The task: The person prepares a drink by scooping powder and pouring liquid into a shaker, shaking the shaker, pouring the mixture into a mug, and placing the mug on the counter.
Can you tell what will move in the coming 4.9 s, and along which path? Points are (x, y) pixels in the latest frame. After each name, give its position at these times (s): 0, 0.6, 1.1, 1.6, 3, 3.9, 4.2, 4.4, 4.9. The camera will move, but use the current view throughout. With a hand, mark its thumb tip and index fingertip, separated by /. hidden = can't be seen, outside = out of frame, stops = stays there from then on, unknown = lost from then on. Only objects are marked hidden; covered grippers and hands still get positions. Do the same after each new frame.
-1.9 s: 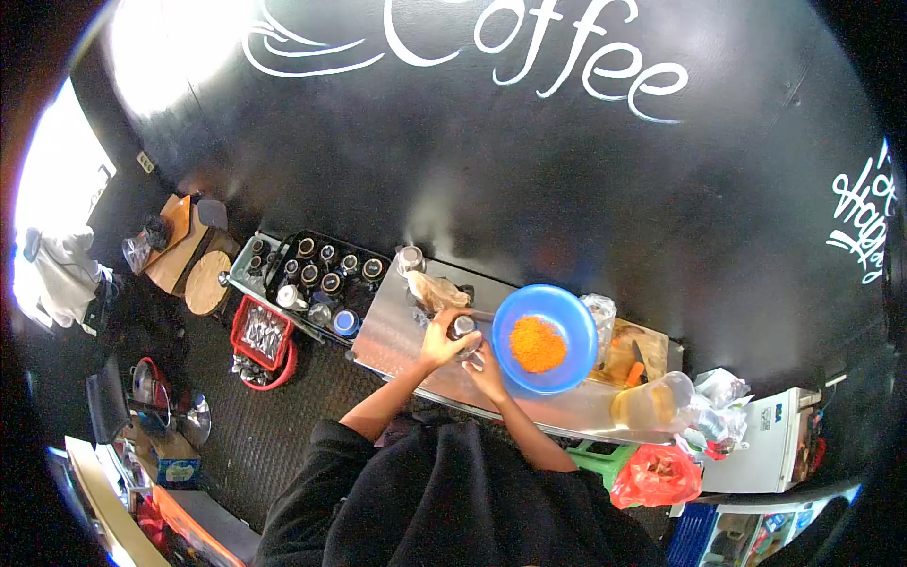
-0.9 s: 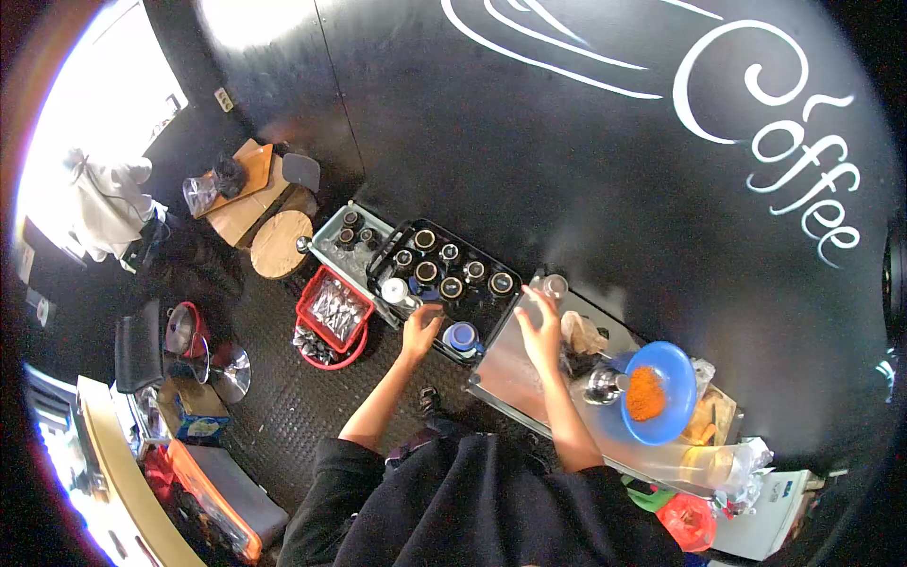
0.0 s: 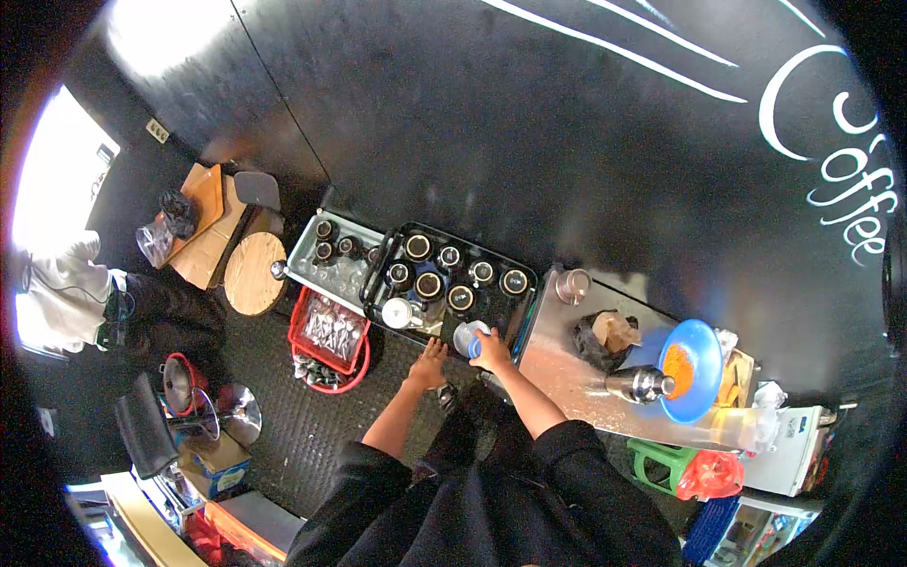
blue mug: (476, 343) (506, 325) (607, 380) (598, 388) (611, 389) stops
steel shaker body: (625, 383) (625, 383) (625, 383) hidden (635, 391) (634, 394) (634, 391) (634, 388) (641, 393)
steel shaker lid: (656, 384) (656, 384) (656, 384) hidden (660, 393) (667, 401) stops
left hand: (440, 377)/(445, 345) (462, 347)/(464, 340) (566, 397)/(571, 391) (563, 401)/(565, 397) (595, 400)/(587, 383) (665, 419)/(672, 391) (672, 414)/(672, 392) (672, 405)/(668, 384) (661, 418)/(676, 380)
right hand: (468, 365)/(475, 332) (519, 323)/(506, 314) (628, 401)/(598, 350) (654, 413)/(662, 379) (635, 410)/(674, 386) (634, 404)/(659, 385) unknown

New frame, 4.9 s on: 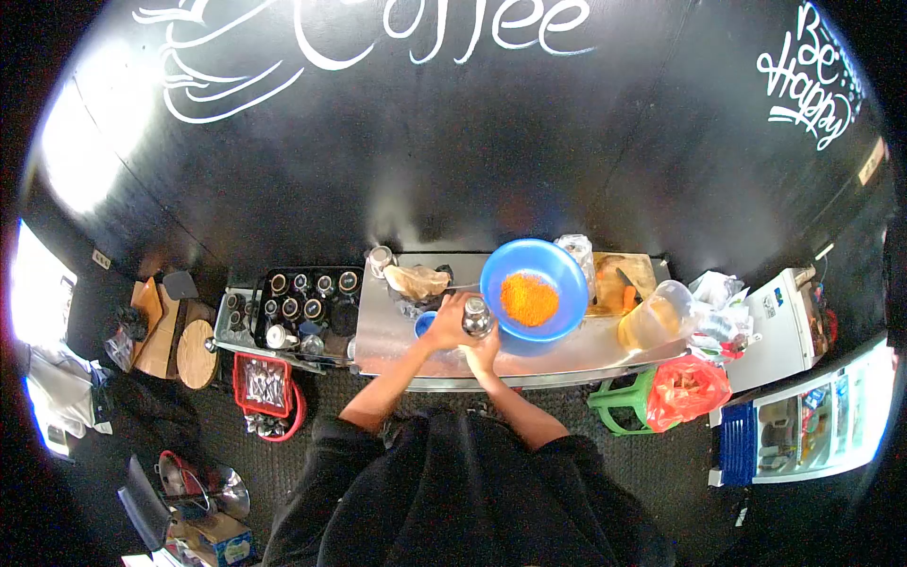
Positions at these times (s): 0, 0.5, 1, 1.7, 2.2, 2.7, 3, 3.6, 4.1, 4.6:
steel shaker body: (476, 327) (474, 333) (475, 324) (460, 327) (452, 332) (446, 330) (446, 330) (445, 330) (447, 330) (451, 323)
steel shaker lid: (476, 312) (467, 318) (443, 304) (391, 331) stops
left hand: (480, 336)/(475, 293) (487, 331)/(467, 305) (465, 302)/(446, 299) (382, 311)/(391, 315) (400, 328)/(387, 325) (384, 332)/(382, 327) (383, 332)/(381, 326) (385, 333)/(383, 330) (388, 332)/(379, 325) (414, 345)/(397, 315)
right hand: (453, 333)/(483, 311) (460, 328)/(473, 313) (455, 333)/(482, 311) (454, 346)/(470, 308) (451, 353)/(460, 310) (450, 349)/(456, 311) (450, 347)/(456, 312) (450, 349)/(455, 312) (450, 349)/(456, 311) (450, 344)/(464, 308)

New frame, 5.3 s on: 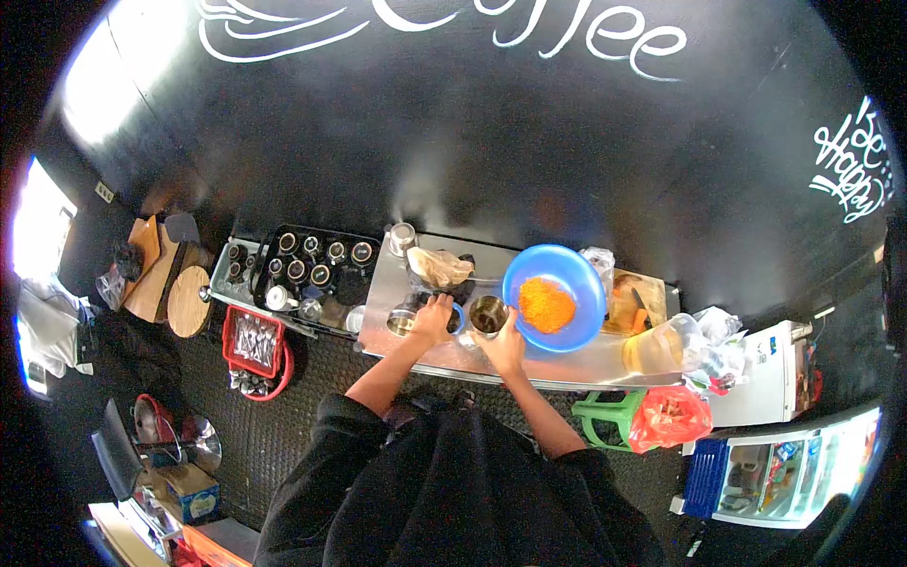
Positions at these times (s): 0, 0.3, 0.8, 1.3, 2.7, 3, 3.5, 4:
blue mug: (452, 319) (454, 318) (432, 332) (298, 413) (128, 545) hidden hidden hidden
left hand: (452, 338)/(446, 303) (453, 336)/(447, 299) (441, 355)/(428, 307) (310, 446)/(269, 385) (138, 556)/(140, 559) unknown
right hand: (472, 333)/(512, 304) (488, 339)/(522, 310) (443, 361)/(453, 302) (311, 444)/(297, 381) (139, 548)/(124, 538) unknown

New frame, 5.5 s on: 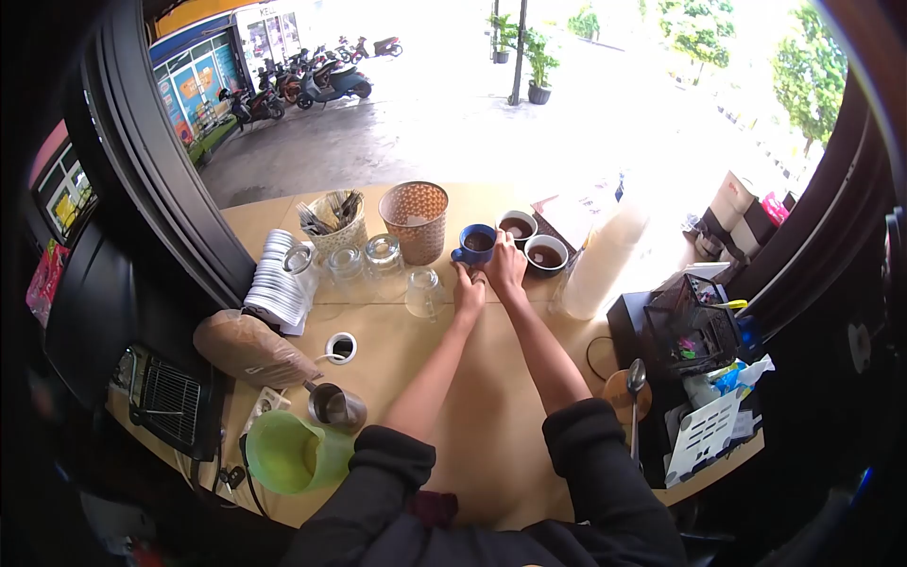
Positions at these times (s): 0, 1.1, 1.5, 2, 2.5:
left hand: (475, 276)/(450, 258) (537, 390)/(535, 344) outside/(548, 552) outside outside
right hand: (479, 262)/(500, 231) (534, 378)/(542, 354) outside/(544, 563) outside outside

